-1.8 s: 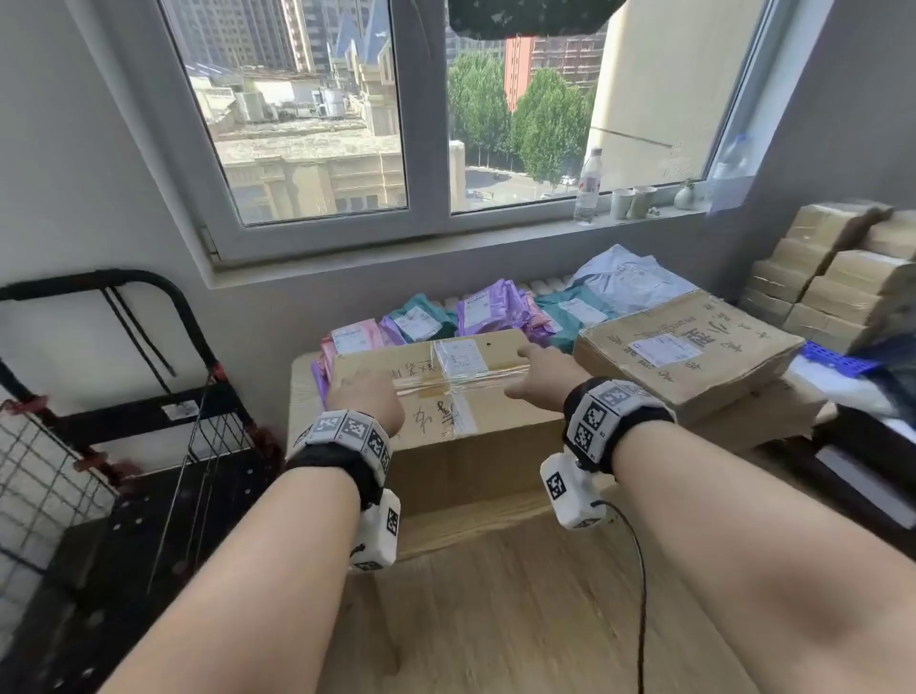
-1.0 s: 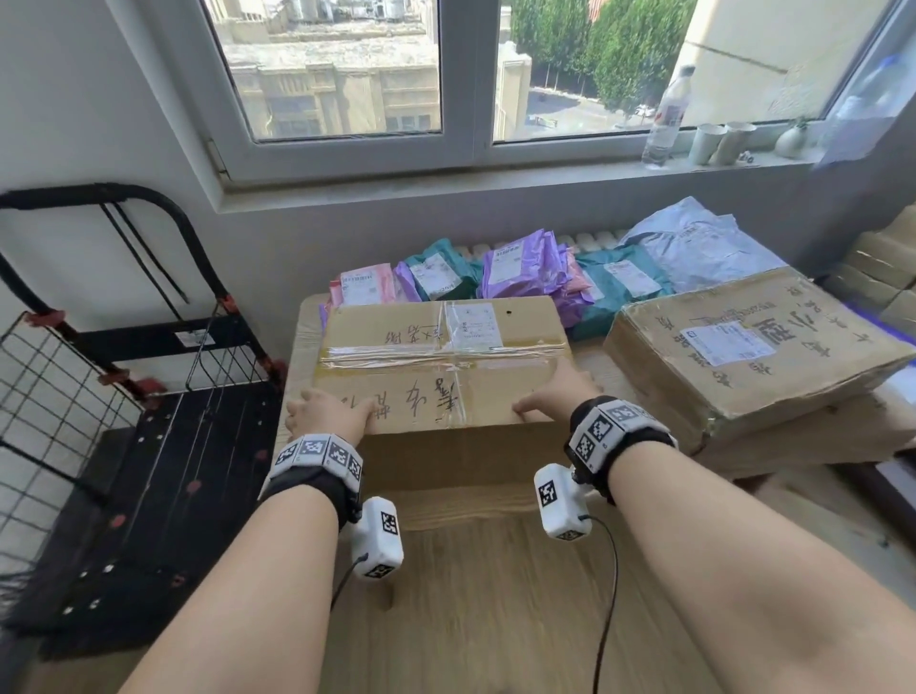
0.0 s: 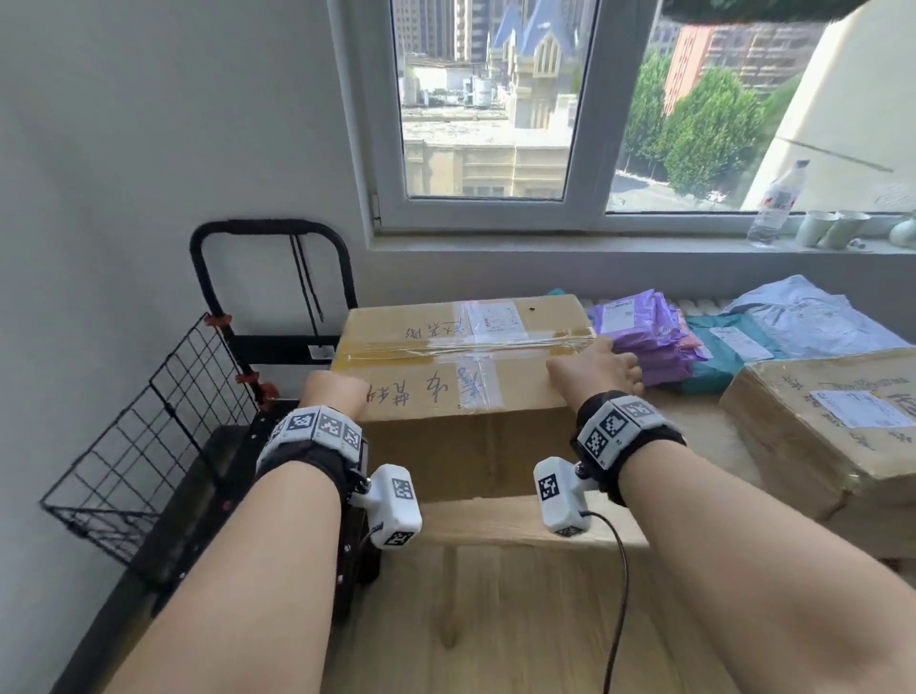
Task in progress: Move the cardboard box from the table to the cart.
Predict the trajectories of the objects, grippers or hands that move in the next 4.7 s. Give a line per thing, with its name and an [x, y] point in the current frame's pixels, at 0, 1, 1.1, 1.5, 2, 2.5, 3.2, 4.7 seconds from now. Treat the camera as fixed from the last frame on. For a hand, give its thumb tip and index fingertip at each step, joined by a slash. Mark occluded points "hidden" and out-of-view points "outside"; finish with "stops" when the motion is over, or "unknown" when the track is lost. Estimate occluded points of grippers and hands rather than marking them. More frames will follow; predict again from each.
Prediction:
yellow-brown taped cardboard box with handwriting: [461, 379] [212, 328] [212, 329] [222, 329] [231, 356] [260, 394] [278, 421] [295, 429]
left hand: [357, 387]/[351, 393] [110, 342]/[99, 349] [112, 341]/[99, 347] [137, 329]/[130, 336] [161, 346]/[149, 340] [194, 393]/[187, 389] [218, 429]/[220, 423] [217, 401]/[224, 392]
right hand: [563, 368]/[599, 354] [284, 309]/[314, 302] [279, 309]/[308, 304] [278, 317]/[304, 313] [279, 351]/[304, 347] [308, 385]/[319, 382] [316, 407]/[332, 398] [280, 404]/[304, 396]

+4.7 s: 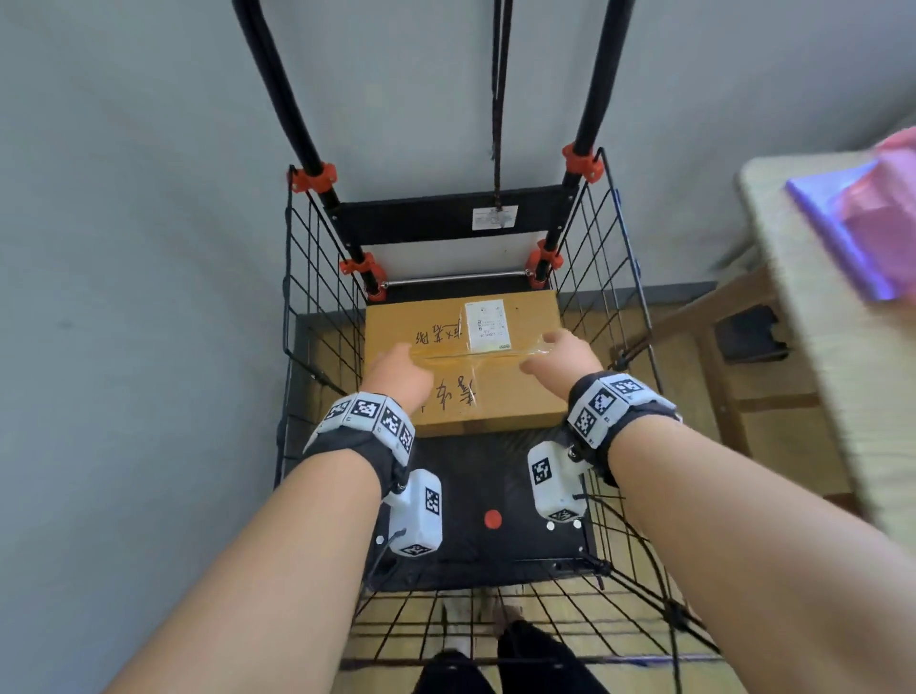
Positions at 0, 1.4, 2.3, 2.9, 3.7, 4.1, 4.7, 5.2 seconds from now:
left hand: [421, 374]/[410, 344] outside outside outside outside outside outside outside
right hand: [528, 362]/[547, 333] outside outside outside outside outside outside outside

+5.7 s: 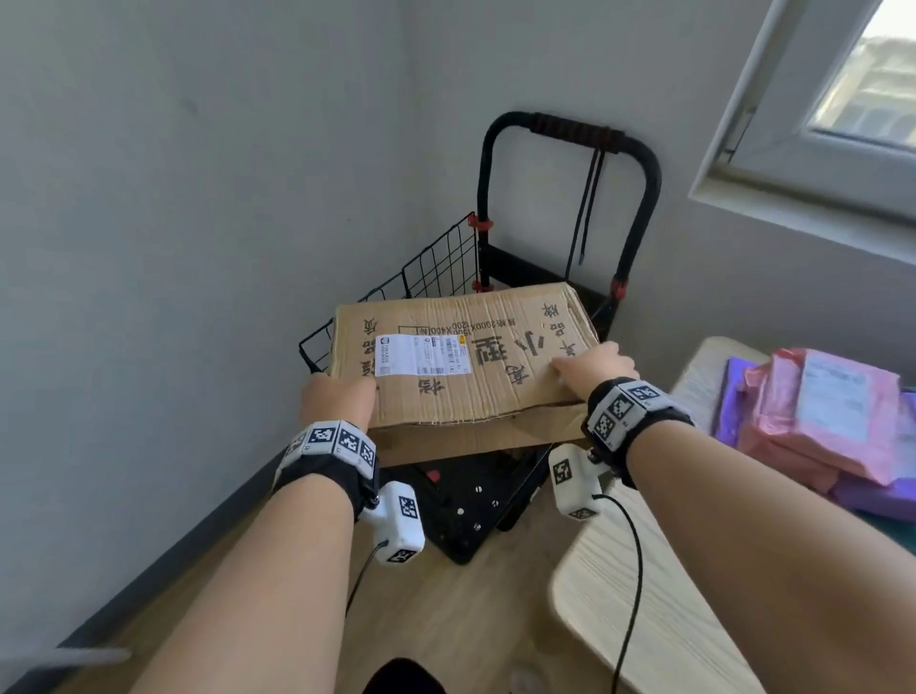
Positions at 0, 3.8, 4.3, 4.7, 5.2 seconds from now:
worn flat printed cardboard box: [461, 365] [431, 422] [438, 452] stops
left hand: [366, 387]/[355, 384] [405, 379]/[406, 380] [428, 348]/[432, 361] [492, 402]/[504, 409] outside
right hand: [551, 358]/[593, 359] [472, 424]/[477, 440] [476, 369]/[492, 387] [538, 444]/[549, 458] outside

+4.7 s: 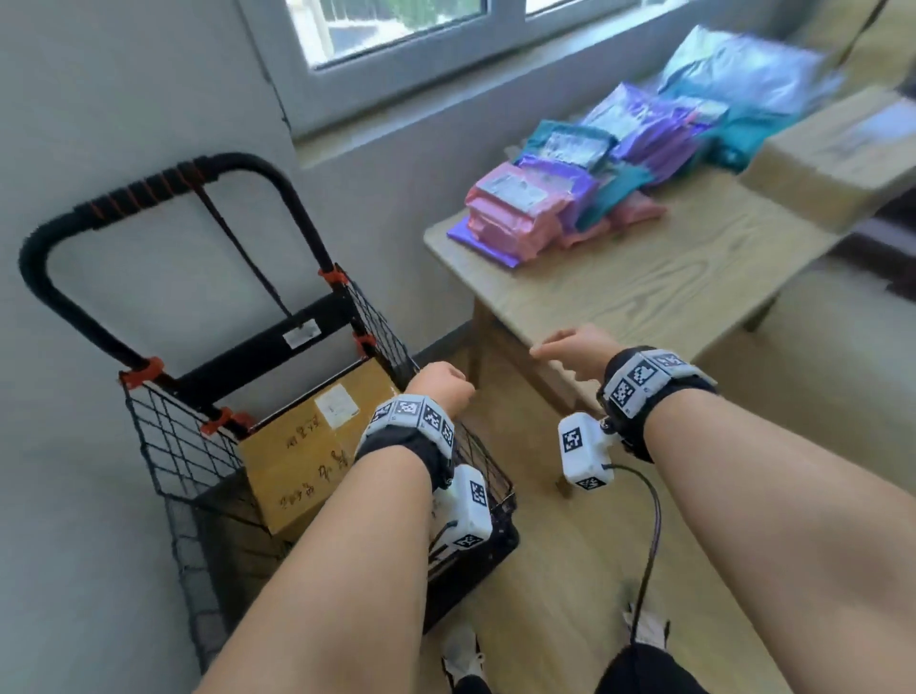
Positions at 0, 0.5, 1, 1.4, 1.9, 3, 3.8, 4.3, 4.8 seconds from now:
smooth flat printed cardboard box: [844, 155] [844, 155] [844, 155] [844, 155] [844, 155] [844, 151] [742, 265] [591, 357] [431, 416]
left hand: [467, 389]/[470, 386] [759, 307]/[744, 297] [848, 225]/[832, 218] [868, 146]/[854, 153] [862, 132]/[852, 138] [834, 171]/[801, 188] [768, 321]/[738, 356] [636, 444]/[613, 490] [432, 546]/[412, 576]
right hand: [531, 354]/[538, 355] [847, 291]/[844, 295] outside outside outside outside [784, 188]/[757, 194] [597, 265]/[582, 258] [450, 317]/[449, 308]

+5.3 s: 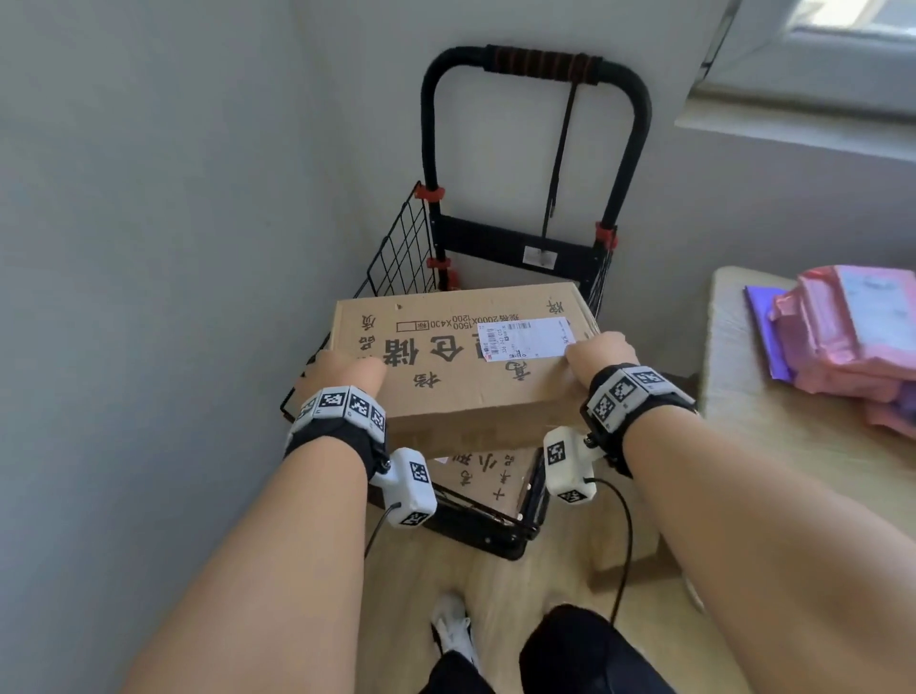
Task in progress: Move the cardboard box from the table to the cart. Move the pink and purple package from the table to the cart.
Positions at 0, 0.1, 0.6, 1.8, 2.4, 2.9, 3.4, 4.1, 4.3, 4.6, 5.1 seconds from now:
smooth flat printed cardboard box: [461, 361] [459, 356] [449, 351] [447, 422] [449, 435] [447, 425] [453, 430] stops
left hand: [373, 376]/[362, 375] [381, 372]/[365, 373] [375, 355]/[365, 354] [381, 397]/[376, 400] [383, 410]/[376, 415] [392, 387]/[389, 391] [442, 341]/[451, 317] [660, 427]/[664, 398] [744, 481]/[738, 454] [802, 474]/[795, 447] [855, 414]/[848, 401]
right hand: [577, 353]/[599, 352] [569, 348]/[592, 347] [542, 327]/[554, 334] [510, 455]/[515, 465] [503, 461]/[524, 467] [503, 438]/[509, 444] [525, 369]/[528, 379] [795, 485]/[790, 488] [887, 544]/[881, 543] outside outside

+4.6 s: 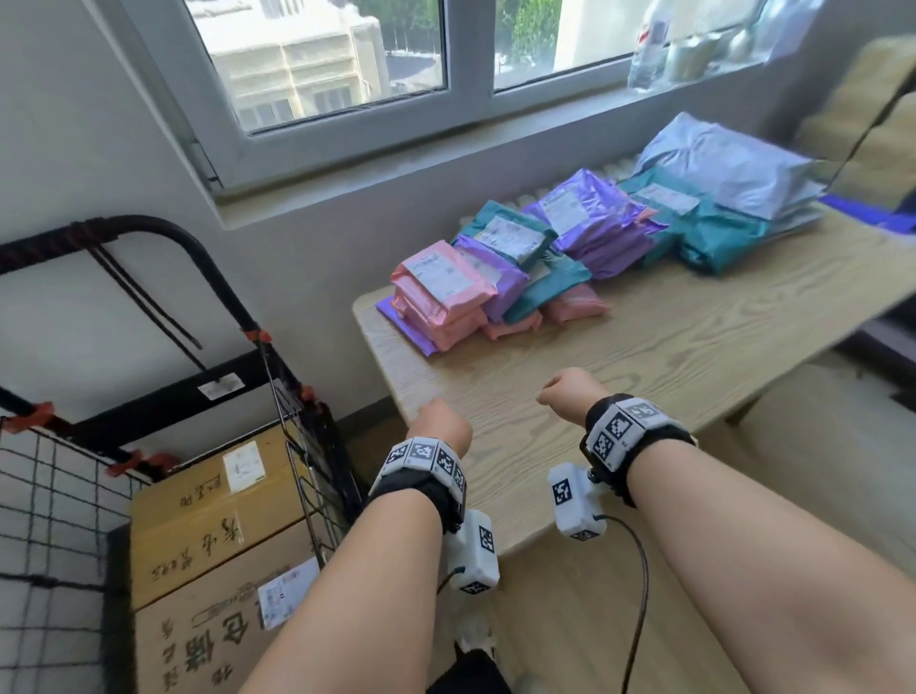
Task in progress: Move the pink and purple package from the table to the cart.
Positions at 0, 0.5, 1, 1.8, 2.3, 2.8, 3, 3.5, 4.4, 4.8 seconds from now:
pink mailer package with white label: [444, 279] [444, 279] [444, 279] [448, 290] [459, 305] [481, 327] [490, 349] [517, 381] [427, 392] [278, 472]
small teal mailer package: [508, 236] [508, 236] [508, 236] [511, 247] [518, 260] [544, 290] [556, 318] [589, 352] stops
small purple mailer package: [494, 276] [494, 276] [494, 276] [494, 279] [504, 291] [527, 317] [539, 342] [566, 371] [538, 369] [538, 369]
thick pink mailer package: [437, 322] [437, 322] [437, 322] [416, 304] [423, 321] [440, 342] [443, 358] [459, 385] [479, 405] [479, 405]
left hand: [445, 423]/[440, 405] [453, 356]/[452, 347] [451, 311]/[441, 307] [465, 305]/[439, 309] [479, 325]/[459, 325] [497, 350]/[479, 348] [505, 375]/[486, 371] [528, 410]/[507, 405] [420, 422]/[429, 422] [263, 564]/[235, 547]
right hand: [542, 398]/[545, 400] [538, 331]/[542, 336] [533, 250]/[526, 251] [512, 247]/[534, 245] [527, 267]/[532, 258] [553, 305]/[553, 297] [565, 336]/[566, 324] [609, 367]/[619, 350] [474, 395]/[471, 396] [328, 473]/[324, 480]

